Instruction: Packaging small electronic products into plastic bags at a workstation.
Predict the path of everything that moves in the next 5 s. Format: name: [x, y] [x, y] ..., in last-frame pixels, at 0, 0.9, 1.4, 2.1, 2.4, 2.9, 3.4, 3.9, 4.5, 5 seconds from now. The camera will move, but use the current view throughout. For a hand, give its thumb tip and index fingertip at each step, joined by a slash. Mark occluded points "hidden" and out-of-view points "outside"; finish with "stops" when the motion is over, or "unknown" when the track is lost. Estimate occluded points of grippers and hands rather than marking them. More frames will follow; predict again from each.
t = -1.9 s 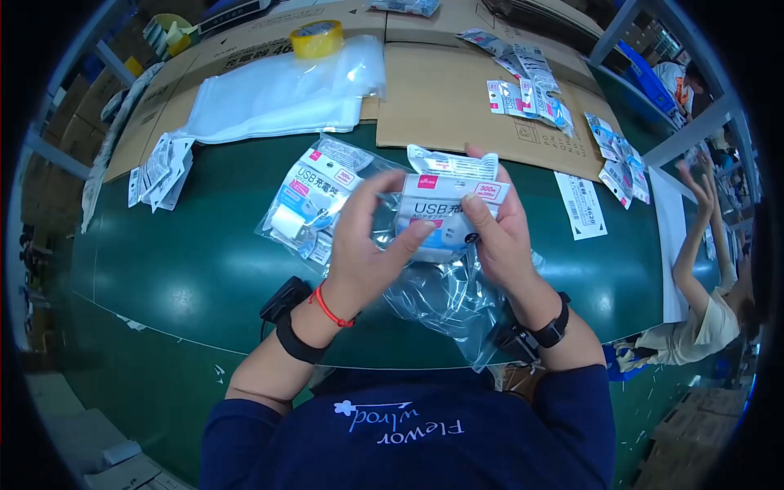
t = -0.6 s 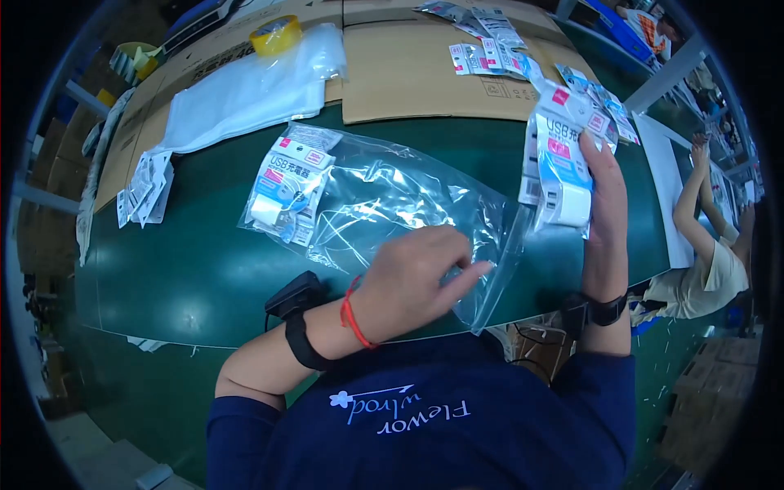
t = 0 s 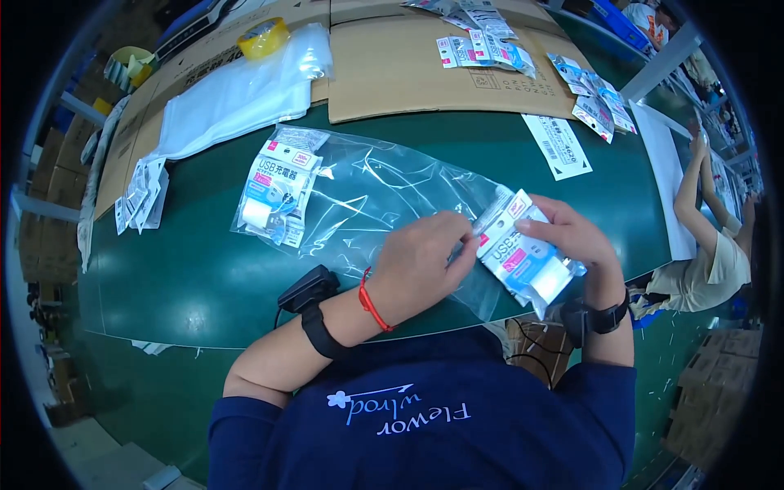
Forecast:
clear plastic bag: [374, 208] [368, 205] [369, 207] [377, 226] [374, 226] [363, 220] [378, 219] [381, 213] [382, 216] [393, 212]
bundle of USB charger packs: [279, 187] [279, 187] [283, 190] [278, 207] [278, 205] hidden hidden hidden hidden hidden
bundle of USB charger packs: [524, 251] [517, 247] [467, 231] [354, 208] [360, 201] [319, 195] [322, 187] [330, 191] [335, 191] [334, 168]
left hand: [470, 245]/[464, 242] [479, 245]/[472, 243] [483, 275]/[480, 273] [504, 335]/[505, 324] [495, 334]/[496, 322] [501, 343]/[504, 329] [275, 168]/[283, 159] [266, 159]/[292, 157] [268, 159]/[297, 157] [361, 203]/[335, 155]
right hand: [519, 228]/[504, 213] [500, 218]/[481, 177] [461, 226]/[437, 204] [369, 199]/[370, 180] [379, 194]/[372, 193] [338, 188]/[334, 195] [349, 183]/[345, 160] [345, 196]/[348, 203] [349, 176]/[349, 186] [371, 186]/[372, 186]

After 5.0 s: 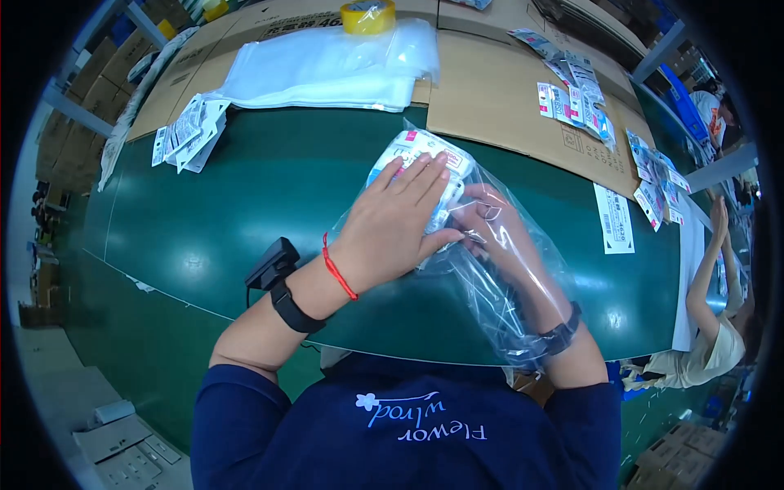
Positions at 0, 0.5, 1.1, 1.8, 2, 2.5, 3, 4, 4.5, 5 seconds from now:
bundle of USB charger packs: [423, 178] [398, 168] [375, 170] stops
stack of USB charger packs: hidden hidden [652, 161] [613, 102] [569, 107] [409, 135] [455, 176] [461, 175] [462, 196] [478, 207]
left hand: [450, 226]/[437, 168] [415, 217]/[404, 150] [476, 322]/[498, 282] [487, 306]/[510, 267] [496, 257]/[494, 183] [402, 156]/[420, 138] [429, 171]/[445, 163] [429, 162]/[457, 162] [474, 202]/[478, 167] [444, 203]/[457, 165]
right hand: [460, 210]/[455, 208] [597, 280]/[580, 275] [668, 152]/[686, 147] [630, 112]/[631, 109] [586, 101]/[576, 97] [524, 86]/[515, 76] [536, 96]/[524, 80] [533, 133]/[529, 91] [504, 231]/[508, 176] [514, 245]/[511, 201]

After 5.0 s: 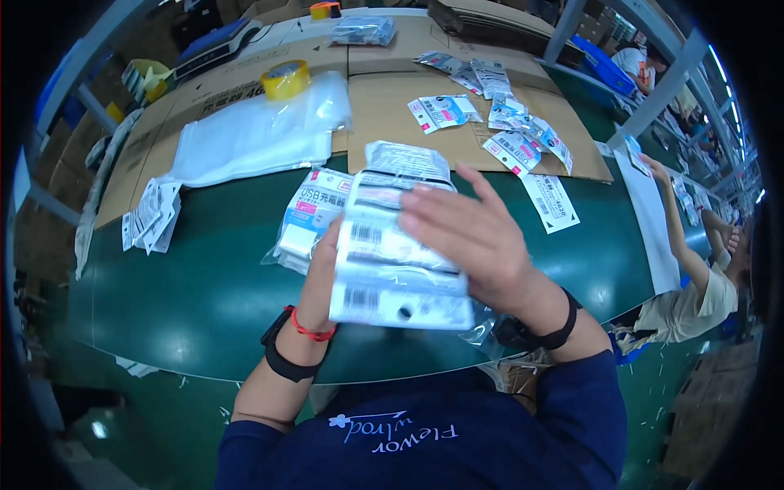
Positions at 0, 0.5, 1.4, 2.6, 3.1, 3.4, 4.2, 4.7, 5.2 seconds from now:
clear plastic bag: [325, 233] [325, 233] [325, 233] [325, 233] [399, 264] [401, 261] [400, 259] [390, 265] [398, 268]
bundle of USB charger packs: [310, 218] [310, 218] [310, 218] [310, 218] [310, 218] [310, 218] [323, 224] stops
stack of USB charger packs: [398, 233] [364, 244] [373, 235] [535, 215] [556, 278] [530, 330] [489, 286] [440, 267] [400, 269]
USB charger pack: [443, 111] [443, 111] [432, 123] hidden hidden hidden hidden hidden hidden
left hand: [360, 237]/[369, 201] [329, 217]/[340, 178] [339, 211]/[342, 173] [421, 265]/[412, 221] [473, 322]/[457, 315] [481, 317]/[469, 312] [491, 375]/[485, 379] [510, 360]/[515, 373] [504, 376]/[502, 393]
right hand: [428, 254]/[408, 218] [452, 208]/[403, 189] [440, 140]/[438, 117] [552, 225]/[541, 199] [575, 273]/[563, 250] [545, 321]/[528, 297] [493, 276]/[477, 260] [444, 253]/[436, 244] [436, 284]/[430, 297]

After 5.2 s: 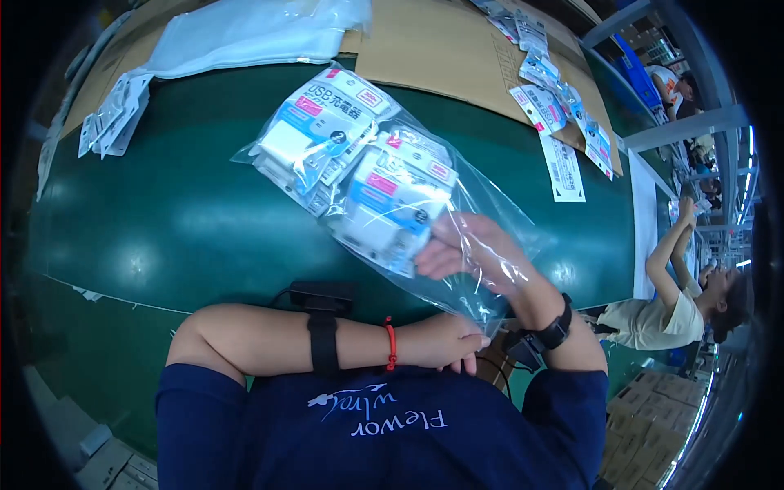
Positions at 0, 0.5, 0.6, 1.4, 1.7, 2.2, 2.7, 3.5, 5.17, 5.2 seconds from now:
clear plastic bag: [392, 196] [396, 188] [394, 185] [441, 207] [441, 207] [441, 207] [441, 207] [441, 207] [402, 205] [402, 204]
stack of USB charger packs: [394, 198] [388, 190] [402, 153] [402, 153] [402, 153] [402, 153] [402, 153] [402, 153] [361, 196] [358, 195]
stack of USB charger packs: hidden hidden hidden [383, 102] [339, 92] [403, 131] [473, 181] [508, 224] [436, 225] [433, 221]
left hand: [488, 340]/[480, 357] [475, 315]/[479, 317] [444, 210]/[468, 223] [381, 184]/[370, 129] [317, 133]/[343, 109] [350, 144]/[373, 138] [424, 180]/[424, 152] [474, 204]/[475, 181] [477, 315]/[490, 302] [479, 316]/[492, 304]
right hand: [437, 224]/[424, 236] [461, 246]/[439, 243] [493, 259]/[476, 260] [425, 229]/[407, 168] [501, 86]/[536, 53] [539, 106]/[554, 95] [507, 187]/[515, 131] [519, 206]/[538, 158] [448, 216]/[444, 181] [448, 215]/[446, 181]

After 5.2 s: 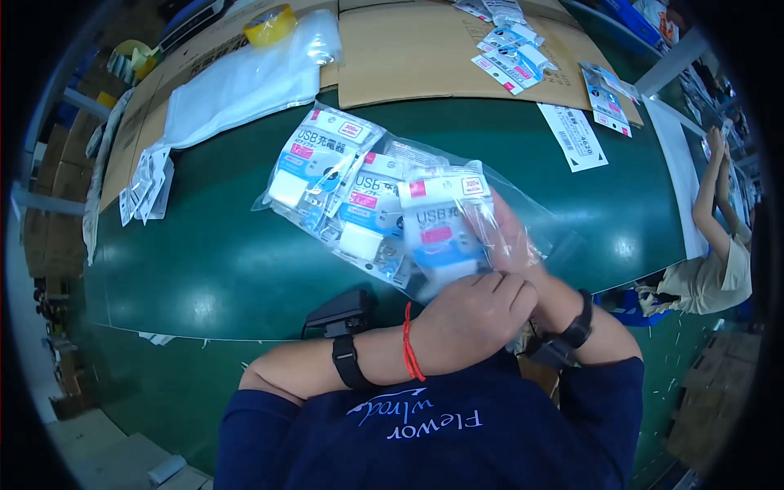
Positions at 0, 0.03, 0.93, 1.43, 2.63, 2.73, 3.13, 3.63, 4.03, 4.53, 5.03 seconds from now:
clear plastic bag: [410, 214] [409, 214] [403, 204] [395, 198] [409, 206] [415, 216] stops
stack of USB charger packs: [443, 227] [440, 224] [392, 205] [385, 198] [388, 181] stops
white printed paper label: [572, 136] [572, 136] [572, 136] [572, 136] [572, 136] [572, 136] [572, 136] [560, 132] [551, 121] [425, 167] [438, 177]
left hand: [505, 308]/[515, 294] [507, 310]/[517, 295] [528, 315]/[546, 282] [526, 314]/[546, 280] [407, 224]/[394, 171] [407, 219]/[396, 163] [408, 223]/[395, 163] [408, 222]/[392, 162] [427, 242]/[413, 164] [356, 176]/[361, 146] [376, 172]/[392, 141]
right hand: [456, 215]/[451, 182] [456, 214]/[452, 182] [430, 192]/[422, 208] [420, 206]/[417, 217] [528, 252]/[508, 243] [578, 292]/[554, 277] [612, 272]/[600, 266] [572, 165]/[572, 150] [572, 156]/[560, 141] [507, 202]/[507, 159] [504, 215]/[499, 206]

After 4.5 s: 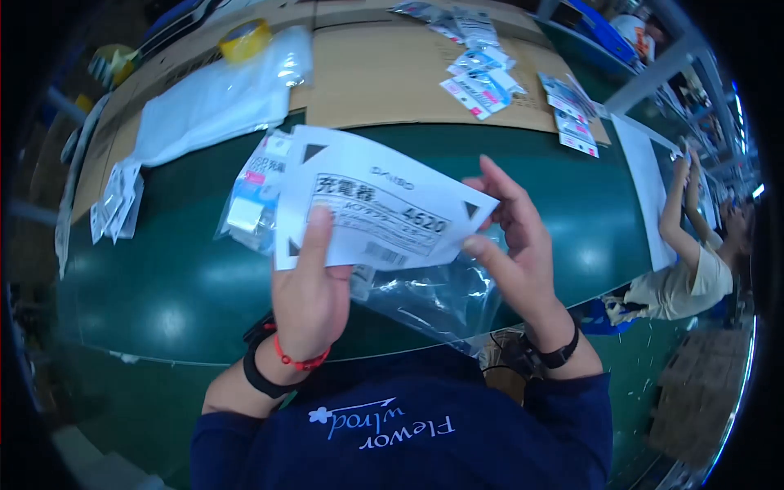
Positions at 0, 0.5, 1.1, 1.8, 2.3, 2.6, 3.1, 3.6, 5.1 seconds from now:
clear plastic bag: [392, 282] [392, 282] [392, 282] [342, 236] [336, 229] [330, 230] [334, 230] [336, 225] [371, 236]
bundle of USB charger packs: [255, 194] [255, 194] [255, 194] [271, 193] [268, 182] [262, 180] [267, 167] hidden hidden
stack of USB charger packs: [340, 218] [340, 218] [340, 218] [323, 226] [327, 252] [321, 254] [320, 260] [323, 253] [345, 230]
white printed paper label: [380, 202] [391, 211] [548, 251] [426, 242] [355, 218] [348, 205] [303, 203] [307, 187] [305, 187]
left hand: [312, 215]/[317, 181] [330, 213]/[347, 177] [194, 195]/[205, 162] [223, 198]/[222, 170] [239, 195]/[235, 170] [240, 191]/[237, 165] [234, 189]/[247, 178] [244, 180]/[257, 168] [440, 359]/[442, 358]
right hand: [460, 236]/[461, 193] [458, 246]/[453, 237] [588, 275]/[589, 278] [477, 263]/[467, 261] [417, 245]/[407, 241] [406, 239]/[403, 242] [397, 239]/[391, 238] [378, 225]/[376, 225] [484, 348]/[486, 340]

